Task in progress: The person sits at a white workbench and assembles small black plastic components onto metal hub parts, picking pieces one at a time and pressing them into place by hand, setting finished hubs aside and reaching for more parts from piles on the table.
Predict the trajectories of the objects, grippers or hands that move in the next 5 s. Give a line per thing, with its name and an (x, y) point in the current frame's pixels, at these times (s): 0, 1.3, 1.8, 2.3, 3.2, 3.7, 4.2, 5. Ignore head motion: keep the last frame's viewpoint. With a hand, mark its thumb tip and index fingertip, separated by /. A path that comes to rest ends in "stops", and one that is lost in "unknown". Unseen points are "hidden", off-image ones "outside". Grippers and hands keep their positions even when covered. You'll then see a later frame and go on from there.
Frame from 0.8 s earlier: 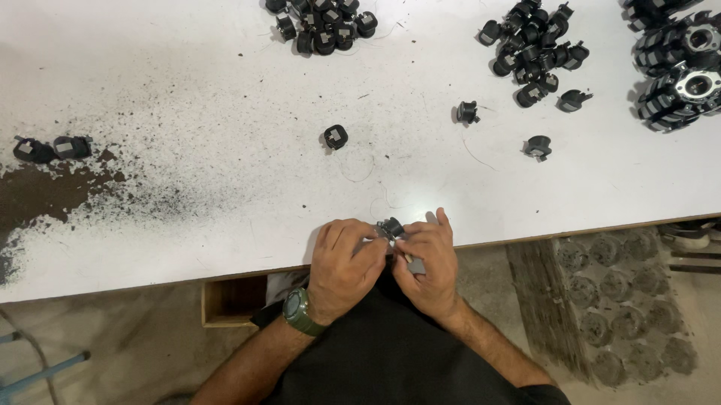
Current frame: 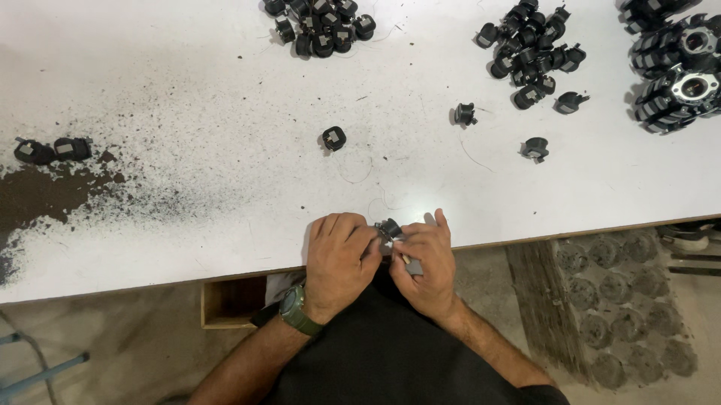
small black plastic bobbin: (389, 230) (386, 223) (388, 230) (386, 234) (388, 233) (386, 231) (388, 231) (451, 179)
small blade with taped handle: (403, 255) (402, 207) (403, 218) (402, 219) (403, 219) (408, 216) (403, 255) (470, 197)
left hand: (376, 241)/(373, 235) (373, 231)/(369, 214) (368, 242)/(370, 232) (365, 231)/(363, 223) (366, 233)/(360, 232) (369, 235)/(369, 227) (376, 234)/(371, 231) (361, 209)/(362, 205)
right hand: (396, 251)/(399, 247) (387, 241)/(398, 216) (385, 244)/(397, 227) (388, 248)/(397, 230) (388, 247)/(399, 230) (396, 243)/(404, 226) (393, 252)/(397, 245) (465, 201)/(476, 192)

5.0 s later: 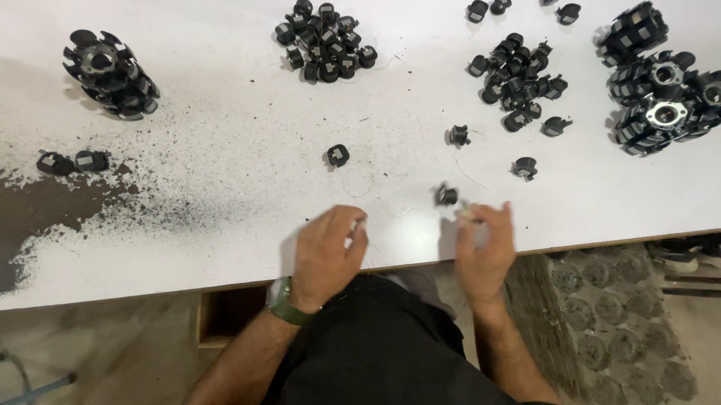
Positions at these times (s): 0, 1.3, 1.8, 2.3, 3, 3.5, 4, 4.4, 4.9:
small black plastic bobbin: (447, 196) (533, 136) stops
small black plastic bobbin: (337, 155) (370, 211) (384, 236) (377, 232) (377, 242) (378, 242) (377, 241) stops
small blade with taped handle: (465, 213) (417, 229) (399, 222) (392, 219) (406, 240) (394, 267) stops
left hand: (363, 222)/(364, 218) (377, 226)/(389, 203) (380, 253)/(387, 237) (372, 247)/(377, 235) (365, 258)/(365, 247) (367, 257)/(367, 249) (372, 257)/(372, 251) (364, 253)/(362, 249) (364, 254)/(365, 251)
right hand: (460, 216)/(471, 208) (423, 242)/(414, 236) (393, 258)/(394, 231) (376, 263)/(387, 232) (393, 255)/(398, 250) (387, 265)/(389, 258) (384, 264)/(386, 258) (383, 269)/(386, 265) (382, 263)/(382, 259)

